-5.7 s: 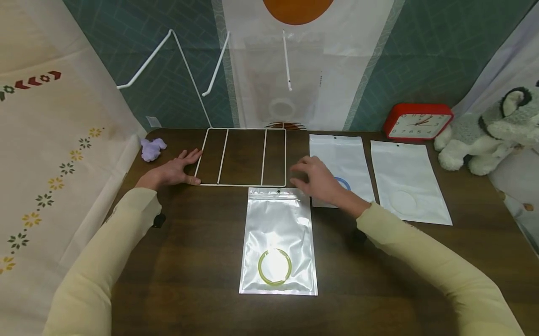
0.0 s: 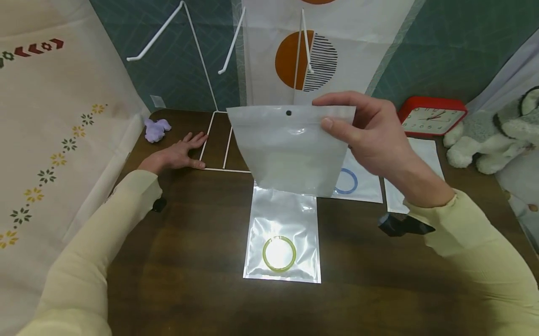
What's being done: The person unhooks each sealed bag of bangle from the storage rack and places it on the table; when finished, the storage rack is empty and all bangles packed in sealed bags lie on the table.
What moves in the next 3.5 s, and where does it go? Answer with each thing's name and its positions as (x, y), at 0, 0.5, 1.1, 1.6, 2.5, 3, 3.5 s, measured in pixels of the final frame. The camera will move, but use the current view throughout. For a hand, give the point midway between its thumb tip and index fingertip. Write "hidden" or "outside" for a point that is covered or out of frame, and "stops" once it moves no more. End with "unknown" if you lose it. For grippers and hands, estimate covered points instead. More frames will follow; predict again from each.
sealed bag with pale translucent bangle: hidden (224, 185) (197, 217) (205, 221) (206, 228) stops

